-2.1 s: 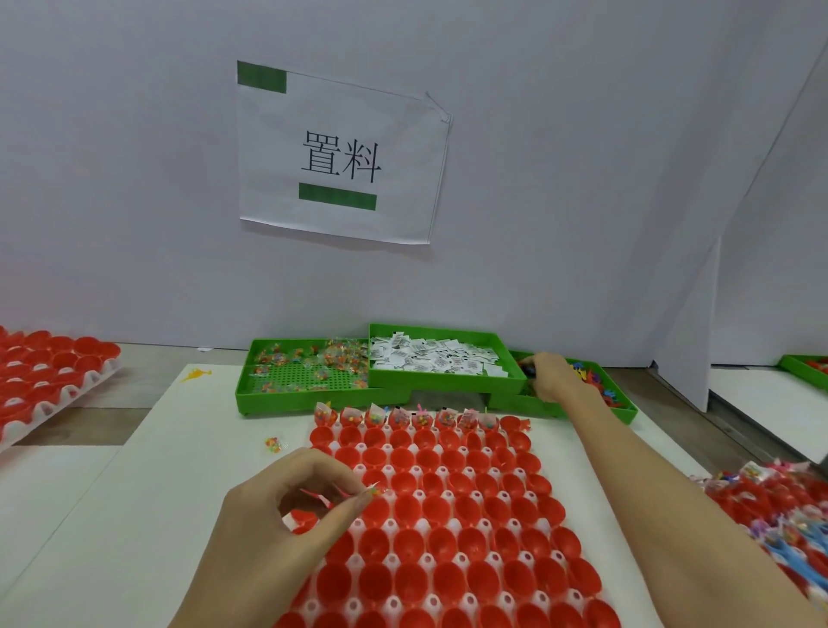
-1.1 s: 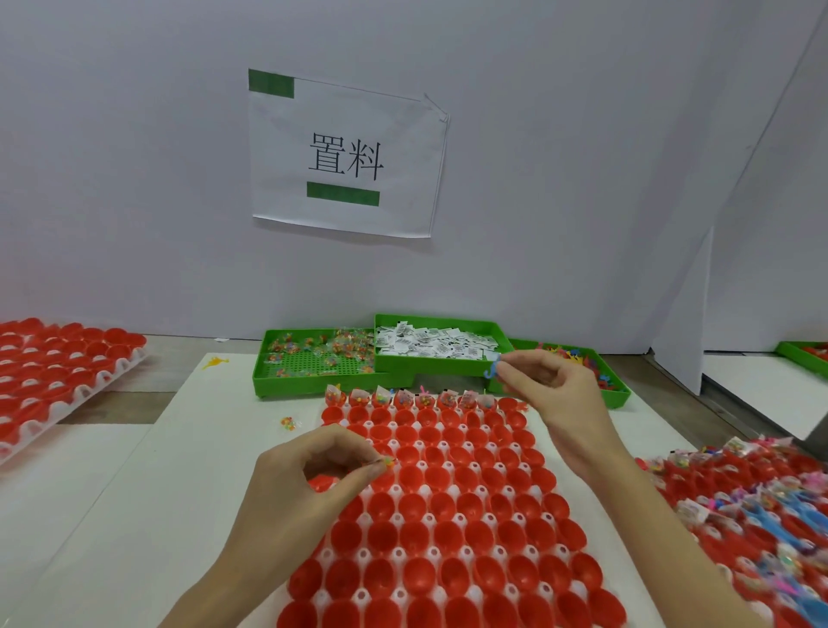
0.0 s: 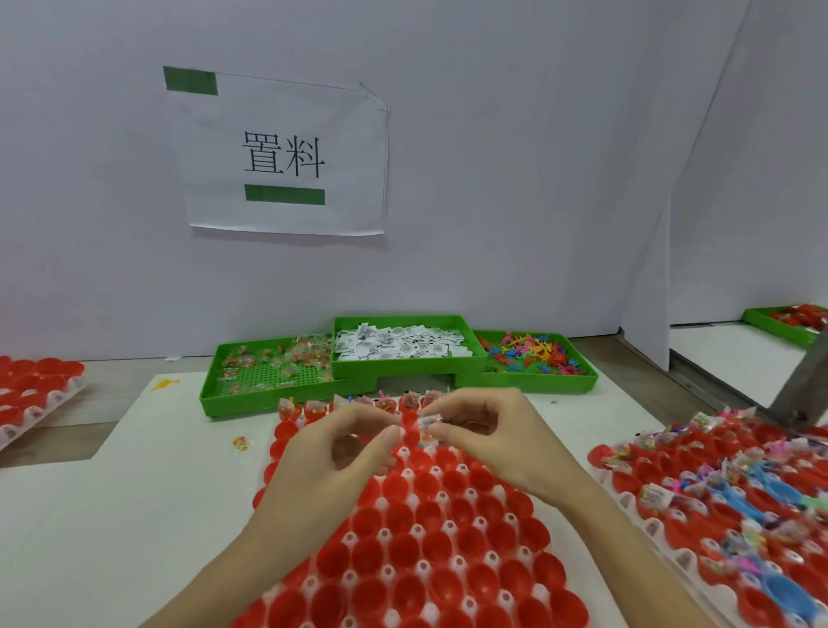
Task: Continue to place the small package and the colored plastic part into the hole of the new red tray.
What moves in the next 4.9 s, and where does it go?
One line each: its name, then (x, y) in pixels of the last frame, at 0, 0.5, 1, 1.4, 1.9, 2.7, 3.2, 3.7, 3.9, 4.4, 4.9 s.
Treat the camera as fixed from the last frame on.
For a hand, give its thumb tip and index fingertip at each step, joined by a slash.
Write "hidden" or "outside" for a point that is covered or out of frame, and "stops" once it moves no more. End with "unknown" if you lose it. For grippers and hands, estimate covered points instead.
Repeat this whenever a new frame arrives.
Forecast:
small clear package with white paper slip: (428, 421) (483, 378) (477, 397) (472, 399) (470, 398) (458, 397) stops
small clear package: hidden hidden hidden hidden hidden hidden hidden (286, 375) (278, 358) (294, 451) (287, 463)
left hand: (397, 431)/(404, 429) (502, 450)/(485, 409) (499, 451)/(477, 427) (499, 448)/(479, 423) (498, 449)/(478, 422) (492, 428)/(481, 410) (274, 362)/(275, 357) (290, 379)/(286, 371) (285, 363)/(276, 352) (304, 463)/(301, 448) (294, 469)/(288, 458)
right hand: (428, 426)/(421, 415) (484, 377)/(486, 373) (476, 394)/(479, 395) (474, 395)/(476, 397) (463, 399)/(474, 394) (480, 365)/(480, 379) (472, 381)/(457, 396) (461, 383)/(445, 399) (459, 385)/(445, 403) (451, 384)/(434, 401) (397, 340)/(401, 341)

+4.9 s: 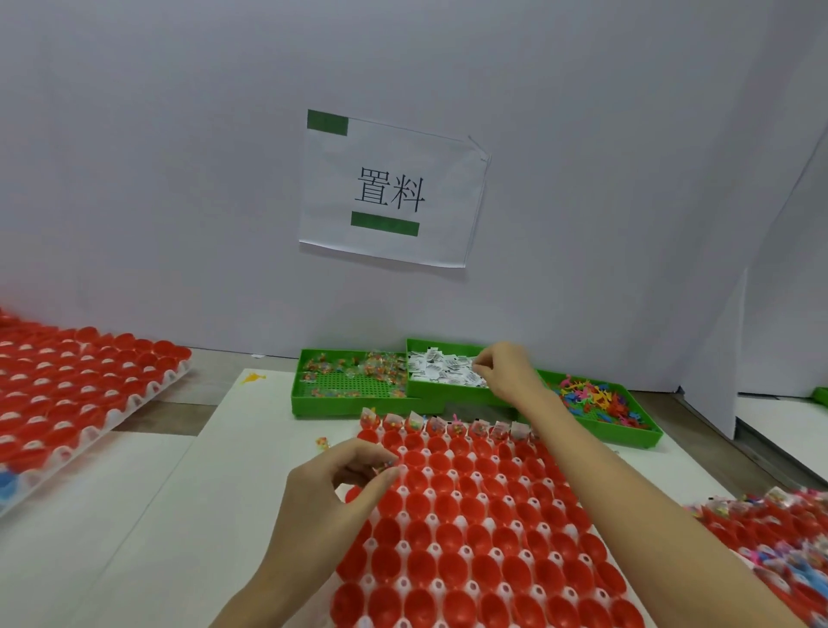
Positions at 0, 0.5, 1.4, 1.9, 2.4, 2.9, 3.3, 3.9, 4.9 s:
small clear package: (395, 467) (397, 469) (386, 465) (419, 480) (448, 507) (438, 483) (437, 473) (432, 485) (424, 485)
folded white paper slip: hidden hidden (484, 371) (466, 456) (456, 498) (442, 479) (427, 480) (439, 479) (430, 483)
left hand: (398, 474)/(397, 463) (400, 473)/(402, 468) (393, 475)/(390, 458) (413, 484)/(422, 472) (441, 507)/(439, 484) (439, 496)/(431, 484) (429, 491)/(427, 457) (434, 499)/(431, 473) (428, 500)/(418, 483)
right hand: (472, 369)/(474, 370) (480, 374)/(476, 378) (478, 368)/(491, 389) (450, 457)/(460, 483) (449, 498)/(450, 529) (442, 490)/(434, 491) (446, 477)/(449, 451) (464, 453)/(461, 461) (579, 399)/(586, 413)

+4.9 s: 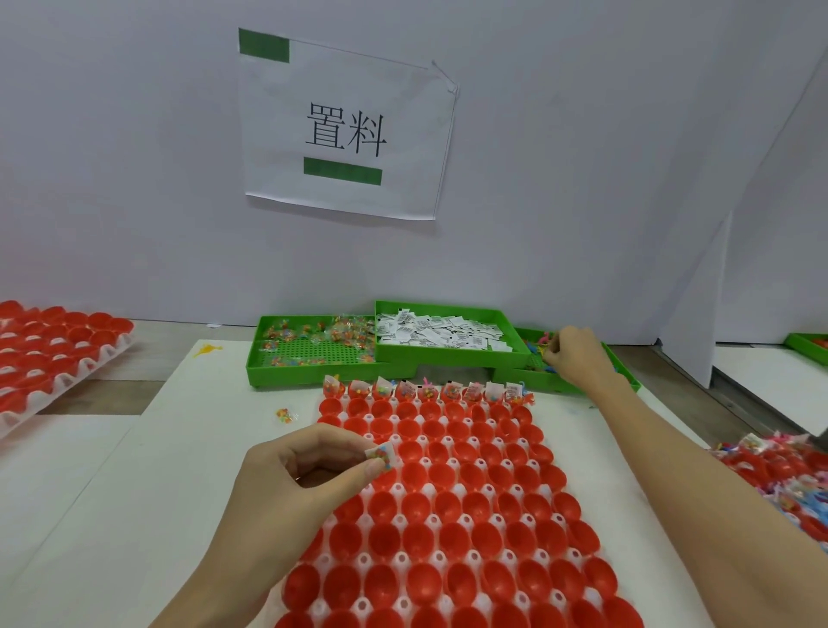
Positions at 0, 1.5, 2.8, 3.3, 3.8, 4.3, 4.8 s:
small clear package: (380, 457) (400, 482) (325, 419) (318, 426) (320, 425) stops
folded white paper slip: (387, 454) (403, 477) (328, 416) stops
left hand: (384, 473)/(375, 454) (401, 504)/(404, 461) (338, 457)/(324, 479) (338, 456)/(322, 480) (337, 457)/(330, 475) (332, 453)/(329, 464) (333, 422)/(345, 416)
right hand: (556, 355)/(563, 369) (407, 487)/(401, 468) (323, 422)/(327, 412) (318, 421)/(322, 418) (315, 420)/(325, 412) (414, 367)/(405, 389) (497, 376)/(479, 400)

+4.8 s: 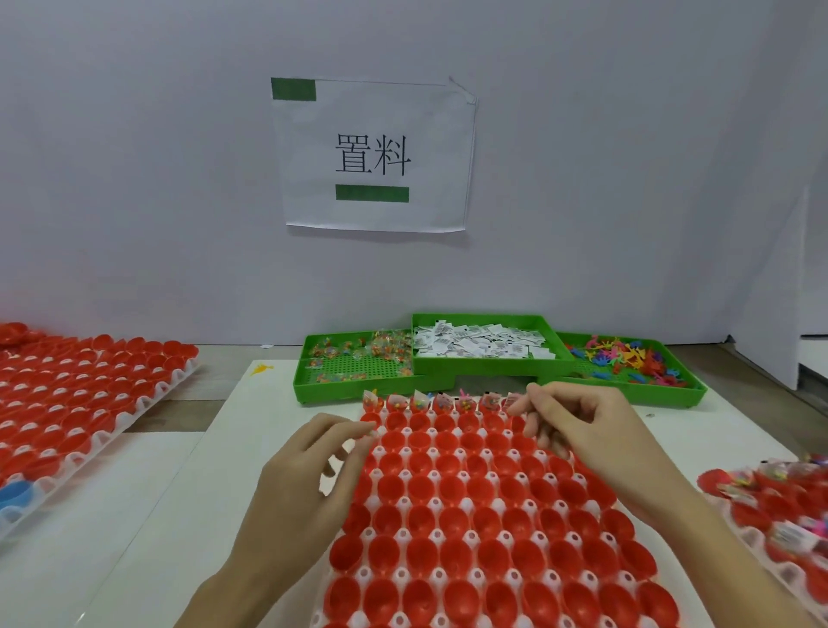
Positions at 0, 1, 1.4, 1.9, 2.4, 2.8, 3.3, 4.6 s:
small clear package: hidden (364, 348) (388, 431) (379, 442) (374, 435) (381, 443) (419, 477) (412, 471)
folded white paper slip: hidden hidden hidden hidden (493, 354) (466, 363) (426, 469) (414, 470)
left hand: (367, 437)/(379, 430) (360, 351)/(358, 350) (389, 443)/(388, 426) (381, 450)/(380, 441) (376, 446)/(376, 439) (378, 443)/(376, 434) (415, 474)/(413, 447) (413, 477)/(405, 462)
right hand: (528, 386)/(511, 412) (550, 378)/(533, 406) (537, 391)/(523, 410) (492, 348)/(488, 335) (494, 355)/(490, 355) (465, 357)/(466, 352) (429, 457)/(418, 457) (601, 378)/(597, 370)

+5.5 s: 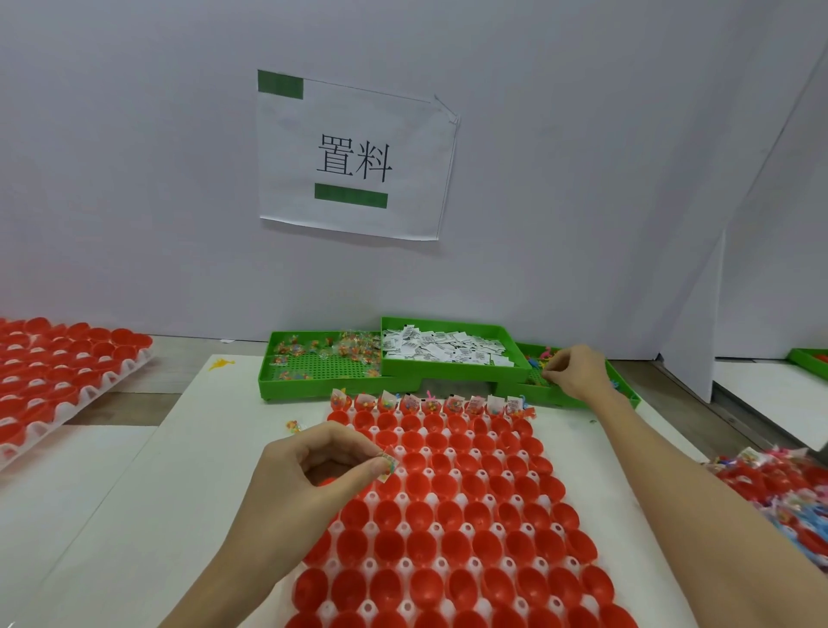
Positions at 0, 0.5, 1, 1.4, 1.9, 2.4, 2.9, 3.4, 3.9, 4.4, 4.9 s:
small clear package: (387, 467) (389, 471) (405, 496) (405, 495) (405, 495) (384, 416) (356, 434) stops
folded white paper slip: (388, 469) (391, 470) hidden hidden hidden (383, 412) (357, 431) stops
small blue plastic part: (541, 369) (504, 372) (407, 484) (411, 476) (410, 480) (390, 403) (367, 426) hidden hidden hidden (372, 434)
left hand: (389, 471)/(380, 460) (391, 473)/(384, 461) (403, 496)/(405, 484) (403, 491)/(400, 476) (400, 488)/(406, 472) (353, 459)/(363, 460) (370, 481)/(376, 479) (373, 483)/(379, 475) (371, 483)/(381, 469) (370, 480)/(378, 470) (373, 474)/(370, 484)
right hand: (545, 376)/(547, 375) (506, 372)/(508, 358) (412, 486)/(405, 483) (424, 475)/(411, 464) (407, 499)/(406, 482) (384, 415)/(386, 410) (353, 438)/(359, 424) (354, 430)/(359, 425) (356, 429)/(361, 430) (355, 423)/(359, 422) (505, 382)/(483, 393)

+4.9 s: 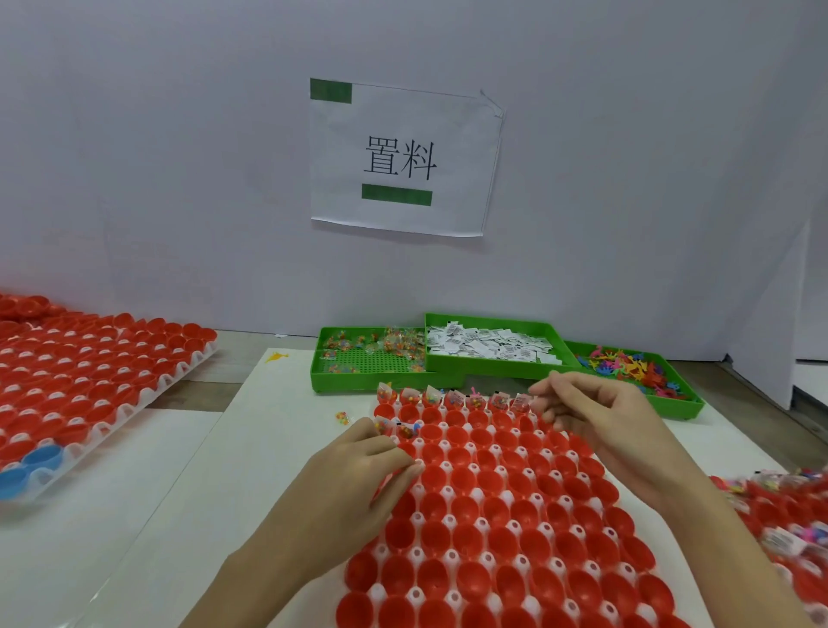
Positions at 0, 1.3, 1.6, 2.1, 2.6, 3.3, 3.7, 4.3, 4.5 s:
small clear package: hidden (379, 355) (405, 423) (413, 430) (414, 433) (413, 432) (414, 434) (446, 453) (454, 462)
folded white paper slip: hidden hidden hidden hidden hidden hidden (490, 327) (451, 444) (452, 456)
left hand: (420, 465)/(417, 475) (379, 369)/(381, 357) (403, 431)/(406, 420) (404, 438)/(417, 427) (408, 438)/(421, 428) (407, 439)/(419, 430) (415, 443)/(415, 428) (443, 455)/(442, 430) (453, 466)/(450, 448)
right hand: (555, 379)/(531, 389) (564, 384)/(543, 404) (567, 387)/(548, 395) (493, 346)/(496, 344) (494, 349)/(498, 355) (482, 347)/(493, 354) (484, 330)/(487, 334) (447, 454)/(446, 471) (463, 462)/(451, 471)

